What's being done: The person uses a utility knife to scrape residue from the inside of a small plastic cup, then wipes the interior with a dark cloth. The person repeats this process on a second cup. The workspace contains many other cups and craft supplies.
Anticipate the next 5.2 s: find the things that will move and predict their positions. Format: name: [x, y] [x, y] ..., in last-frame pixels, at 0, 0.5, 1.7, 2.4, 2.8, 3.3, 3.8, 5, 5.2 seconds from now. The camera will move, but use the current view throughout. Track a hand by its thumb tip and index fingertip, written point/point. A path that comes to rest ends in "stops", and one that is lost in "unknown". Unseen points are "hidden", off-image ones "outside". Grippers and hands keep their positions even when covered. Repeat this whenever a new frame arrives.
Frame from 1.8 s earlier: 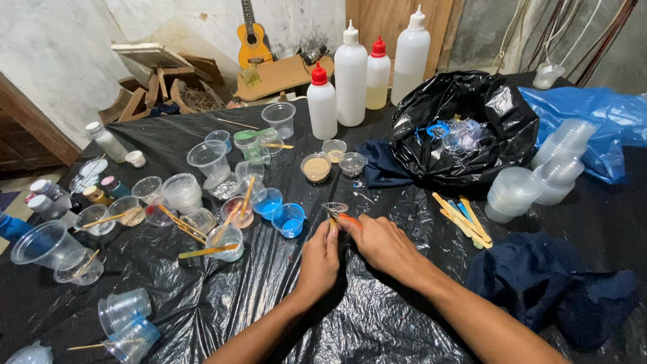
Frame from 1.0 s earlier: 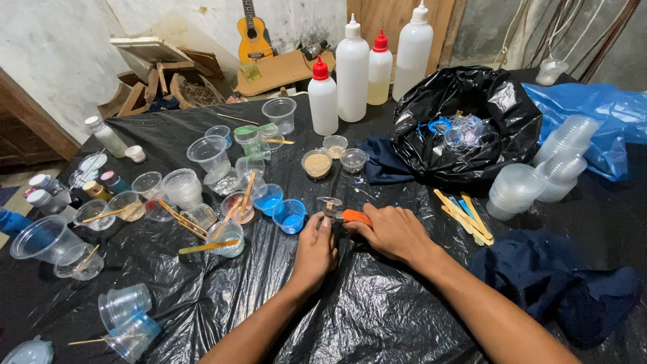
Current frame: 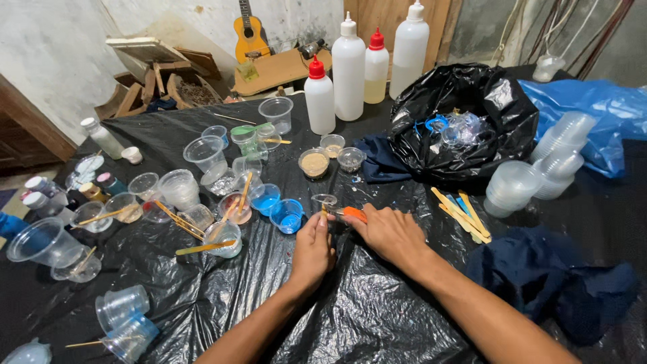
orange utility knife: [356, 215] [352, 217] [352, 211] [389, 186] [365, 198] [361, 214] [358, 219] stops
wooden craft stick: [323, 212] [327, 216] [334, 218] [340, 214] [344, 218] [333, 217] [346, 223] [340, 221] [330, 218]
clear resin disc: [325, 199] [328, 201] [339, 200] [373, 248] [373, 248] hidden hidden [365, 218] [360, 225]
left hand: [321, 218]/[336, 219] [328, 219]/[338, 216] [334, 227]/[343, 224] [334, 224]/[350, 225] [338, 227]/[354, 225] [334, 224]/[341, 220] [345, 227]/[352, 226] [341, 228]/[344, 222] [331, 225]/[337, 219]
right hand: [347, 217]/[371, 222] [344, 217]/[365, 226] [352, 207]/[379, 236] [389, 170]/[397, 208] [367, 200]/[378, 214] [356, 220]/[376, 219] [358, 223]/[359, 222] [373, 213]/[368, 203] [367, 222]/[364, 210]

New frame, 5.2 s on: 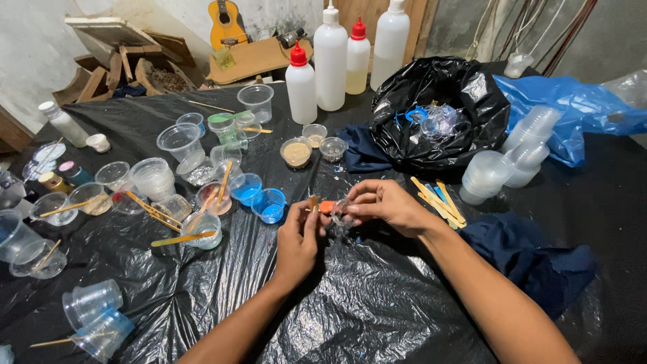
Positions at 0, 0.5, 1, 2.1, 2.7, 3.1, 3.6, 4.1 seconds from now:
wooden craft stick: [313, 206] [315, 220] [318, 207] [336, 220] [350, 218] [420, 185] hidden hidden
clear resin disc: [343, 212] [339, 220] [364, 193] hidden hidden hidden hidden hidden
dark navy cloth: [519, 254] [519, 254] [519, 254] [519, 254] [519, 254] [519, 254] [499, 272] [384, 274]
left hand: [314, 213]/[320, 208] [329, 216]/[333, 210] [318, 209]/[328, 217] [334, 230]/[343, 222] [350, 242]/[337, 208] [361, 252]/[365, 241] [373, 255]/[357, 195] [335, 262]/[355, 255]
right hand: [349, 211]/[347, 199] [338, 210]/[333, 210] [362, 187]/[358, 180] [336, 229]/[350, 225] [363, 192]/[363, 195] [430, 182]/[422, 177] [489, 245]/[478, 249] [382, 263]/[351, 237]

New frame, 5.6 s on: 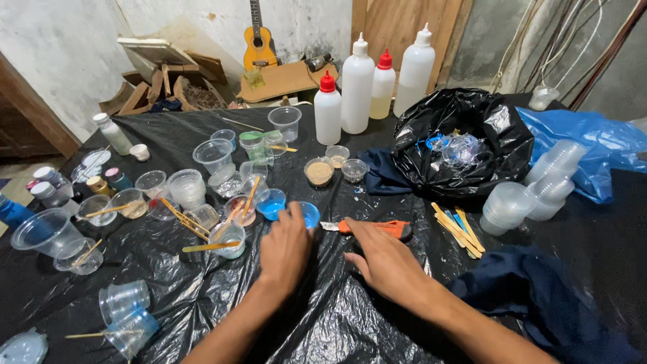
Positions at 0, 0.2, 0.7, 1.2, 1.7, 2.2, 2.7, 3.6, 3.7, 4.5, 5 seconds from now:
small clear plastic cup: [305, 215] [338, 216] [350, 231] [352, 237] [351, 240] [344, 231] [345, 234] [349, 246] [348, 247] [345, 243] [346, 240]
blue resin residue: [307, 219] [337, 218] [351, 233] [352, 238] [351, 240] [342, 227] [342, 232] [349, 246] [347, 246] [343, 243] [343, 240]
left hand: [314, 231]/[294, 218] [340, 234]/[326, 205] [346, 249]/[338, 210] [349, 250]/[347, 221] [349, 250]/[345, 226] [340, 239]/[336, 214] [342, 241]/[341, 220] [346, 257]/[351, 227] [347, 257]/[349, 228] [338, 255]/[340, 230] [338, 253]/[337, 226]
right hand: [346, 257]/[347, 222] [361, 240]/[359, 208] [354, 248]/[352, 219] [349, 251]/[351, 218] [346, 251]/[348, 226] [360, 247]/[362, 205] [351, 248]/[346, 238] [349, 249]/[353, 249] [349, 250]/[353, 250] [350, 248]/[350, 246] [355, 244]/[351, 244]

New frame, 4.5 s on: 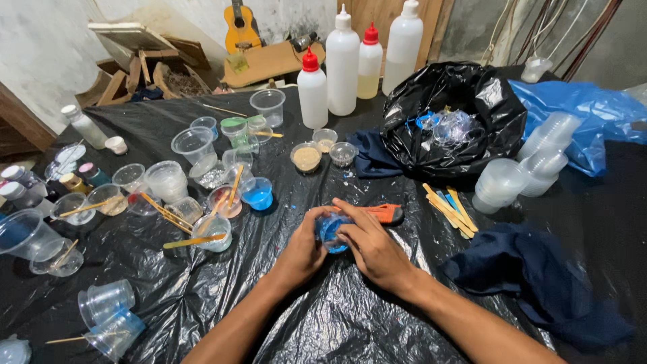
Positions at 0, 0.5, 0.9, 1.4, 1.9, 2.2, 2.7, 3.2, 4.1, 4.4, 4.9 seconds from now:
left hand: [328, 243]/[328, 217] [327, 241]/[325, 213] [329, 240]/[322, 212] [331, 240]/[318, 211] [329, 245]/[329, 205] [324, 239]/[332, 204] [328, 251]/[326, 216] [337, 248]/[321, 218] [343, 246]/[331, 218] stops
right hand: [338, 236]/[337, 233] [343, 232]/[339, 232] [344, 230]/[341, 230] [348, 227]/[343, 229] [343, 231]/[344, 225] [329, 254]/[330, 229] [328, 254]/[332, 242] [333, 247]/[337, 246] [337, 240]/[336, 239] [338, 243]/[335, 243] [344, 234]/[342, 238]

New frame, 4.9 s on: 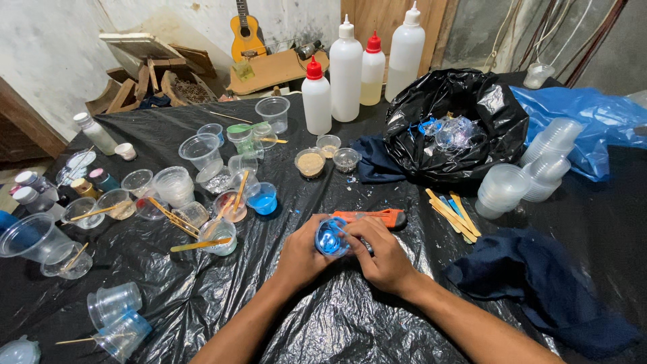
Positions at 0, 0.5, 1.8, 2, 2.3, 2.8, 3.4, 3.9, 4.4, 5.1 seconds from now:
small clear plastic cup: [333, 237] [328, 232] [322, 218] [322, 219] [314, 213] [319, 216] stops
blue resin residue: [330, 241] [331, 235] [346, 227] [336, 232] [329, 245] [329, 212] [343, 210] [336, 205] [364, 192] [381, 196]
left hand: [345, 252]/[335, 221] [333, 242]/[325, 215] [320, 231]/[314, 197] [319, 232]/[313, 197] [317, 227]/[301, 193] [331, 230]/[313, 198] [330, 227]/[312, 199] [326, 227]/[311, 198] [333, 229]/[323, 209] [339, 228]/[321, 201]
right hand: [347, 237]/[345, 241] [354, 232]/[352, 235] [374, 214]/[373, 222] [361, 227]/[363, 232] [343, 247]/[346, 245] [348, 236]/[348, 230] [341, 239]/[341, 233] [349, 231]/[347, 229] [370, 205]/[377, 192] [380, 204]/[374, 202]

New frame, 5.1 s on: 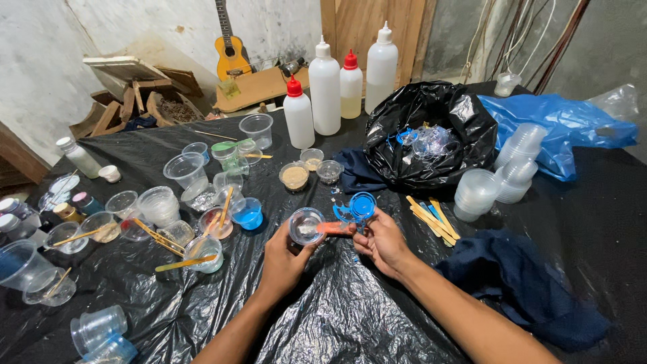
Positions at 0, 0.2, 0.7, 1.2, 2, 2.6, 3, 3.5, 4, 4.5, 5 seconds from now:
small clear plastic cup: [306, 226] [304, 226] [309, 236] [308, 231] [313, 230] [320, 239] [321, 242] [321, 233] [323, 240] [321, 238] [317, 242]
blue resin residue: [360, 206] [345, 209] [365, 168] [434, 111] [425, 117] stops
left hand: [323, 240]/[304, 214] [319, 239]/[298, 215] [316, 241]/[304, 251] [316, 243]/[309, 233] [309, 245]/[312, 223] [333, 264]/[316, 217] [331, 260]/[317, 216] [320, 248]/[310, 219] [322, 252]/[313, 228] [324, 254]/[312, 227] [334, 264]/[313, 224]
right hand: [362, 214]/[356, 213] [362, 204]/[360, 203] [381, 160]/[377, 169] [404, 130]/[432, 113] [313, 248]/[312, 211] [322, 246]/[319, 216] [312, 260]/[317, 214] [313, 251]/[324, 222] [317, 255]/[321, 225] [317, 256]/[324, 222] [311, 261]/[316, 218]

